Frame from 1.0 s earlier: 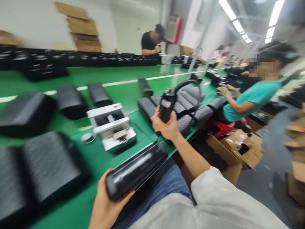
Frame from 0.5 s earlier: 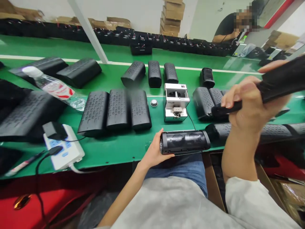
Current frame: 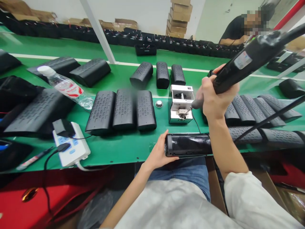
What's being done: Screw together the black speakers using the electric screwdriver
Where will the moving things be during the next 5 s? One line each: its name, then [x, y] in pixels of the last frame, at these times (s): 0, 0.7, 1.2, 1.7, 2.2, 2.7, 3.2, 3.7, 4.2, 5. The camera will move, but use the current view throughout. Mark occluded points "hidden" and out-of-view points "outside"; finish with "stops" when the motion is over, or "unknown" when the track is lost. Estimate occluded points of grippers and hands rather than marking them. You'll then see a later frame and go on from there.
black electric screwdriver: [234, 71] [223, 68] [217, 99] [204, 167] [183, 157] [208, 152] [225, 79] [228, 94] [253, 155] [220, 147]

